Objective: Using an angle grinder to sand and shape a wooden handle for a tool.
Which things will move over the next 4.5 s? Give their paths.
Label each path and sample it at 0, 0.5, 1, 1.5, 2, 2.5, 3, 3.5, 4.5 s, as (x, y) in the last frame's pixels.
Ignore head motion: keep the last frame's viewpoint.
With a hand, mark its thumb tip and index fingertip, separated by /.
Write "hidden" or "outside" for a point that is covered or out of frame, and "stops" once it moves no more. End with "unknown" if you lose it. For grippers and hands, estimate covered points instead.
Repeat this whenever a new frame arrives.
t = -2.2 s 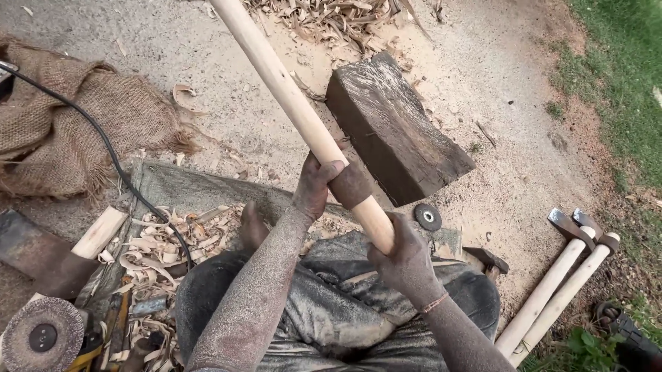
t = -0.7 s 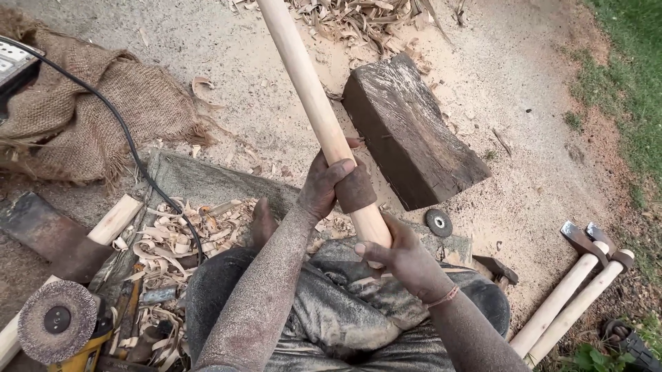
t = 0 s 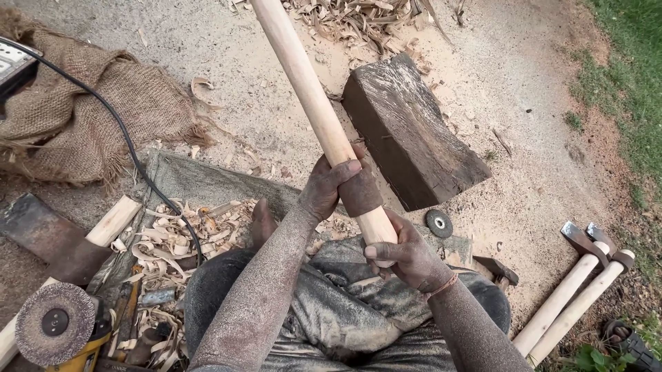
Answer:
long pale wooden handle: (301, 74) (338, 115) (338, 116) (361, 107) (348, 99) (389, 201) (378, 238) (390, 241) (335, 155)
rusty metal axe head: (360, 191) (322, 116) (342, 125) (374, 189) (369, 184) (286, 133) (238, 119) (250, 151) (250, 151)
left hand: (354, 165)/(361, 152) (292, 113)/(334, 111) (316, 110)/(344, 108) (387, 169)/(358, 129) (371, 164)/(351, 136) (276, 116)/(254, 92) (230, 94)/(225, 95) (303, 76)/(273, 50) (313, 177)/(311, 150)
right hand: (365, 252)/(362, 215) (402, 237)/(342, 213) (416, 235)/(361, 215) (361, 223)/(363, 200) (360, 241)/(376, 219) (493, 355)/(496, 324) outside/(510, 362) outside/(516, 362) (443, 219)/(461, 204)

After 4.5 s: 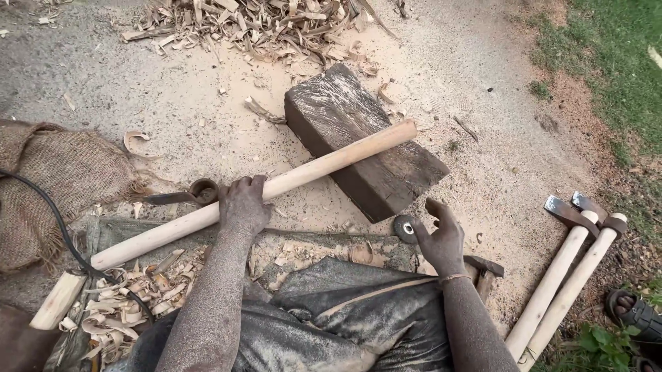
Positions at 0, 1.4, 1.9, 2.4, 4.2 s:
long pale wooden handle: (261, 192) (280, 207) stops
yellow angle grinder with orange sanding disc: hidden outside outside outside (293, 209)
left hand: (270, 206)/(263, 179) outside unknown
right hand: (411, 224)/(428, 205) (451, 293)/(463, 286) (447, 303)/(461, 286) (427, 298)/(441, 278) (344, 297)/(338, 280)

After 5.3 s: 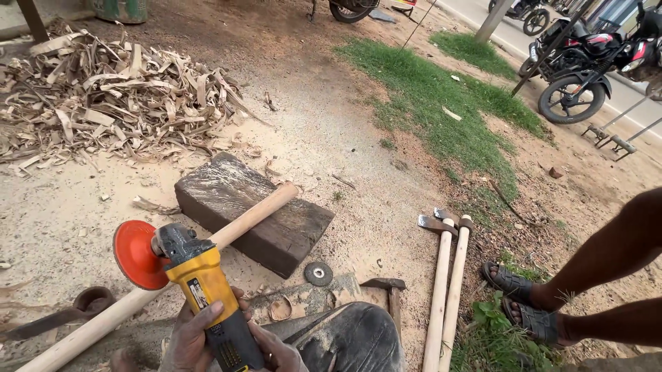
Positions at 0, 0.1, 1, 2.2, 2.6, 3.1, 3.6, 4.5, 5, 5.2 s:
long pale wooden handle: (160, 282) (160, 282) (160, 282) (160, 282) (137, 300) (141, 303) (138, 304) (165, 297) stops
yellow angle grinder with orange sanding disc: (203, 284) (208, 283) (220, 282) (308, 279) (345, 222) (317, 219) (325, 215) (346, 220) (343, 227) (338, 228)
left hand: (218, 303)/(228, 285) (221, 306)/(233, 286) (237, 308)/(241, 291) (322, 339)/(306, 295) (181, 292)/(167, 268) (173, 293)/(174, 279) (177, 293)/(177, 279) (204, 292)/(200, 277) stops
right hand: (247, 363)/(253, 325) (252, 368)/(255, 324) outside/(265, 324) (300, 292)/(296, 277) (338, 247)/(345, 224) (320, 243)/(326, 216) (323, 240)/(332, 211) (347, 245)/(359, 222) (342, 251)/(354, 226) (337, 252)/(345, 225)

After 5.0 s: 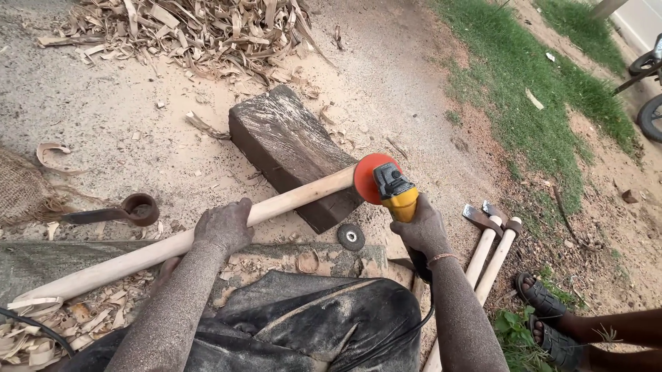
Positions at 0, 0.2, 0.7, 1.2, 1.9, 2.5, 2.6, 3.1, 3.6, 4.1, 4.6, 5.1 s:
long pale wooden handle: (212, 229) (213, 231) (208, 236) (207, 235) (209, 232) (208, 231) (207, 233) (207, 231) (209, 232) (205, 236) stops
yellow angle grinder with orange sanding disc: (400, 202) (394, 201) (368, 210) (371, 207) (391, 197) (395, 200) (403, 199) (404, 198) (398, 209) (371, 214) (399, 205) (397, 206)
right hand: (393, 226)/(411, 204) (388, 226)/(402, 200) (367, 237)/(377, 208) (370, 234)/(378, 203) (386, 224)/(400, 198) (389, 226)/(402, 198) (396, 224)/(410, 196) (397, 224)/(410, 198) (393, 234)/(406, 205) (371, 241)/(380, 209) (390, 230)/(404, 204) (389, 230)/(402, 204)

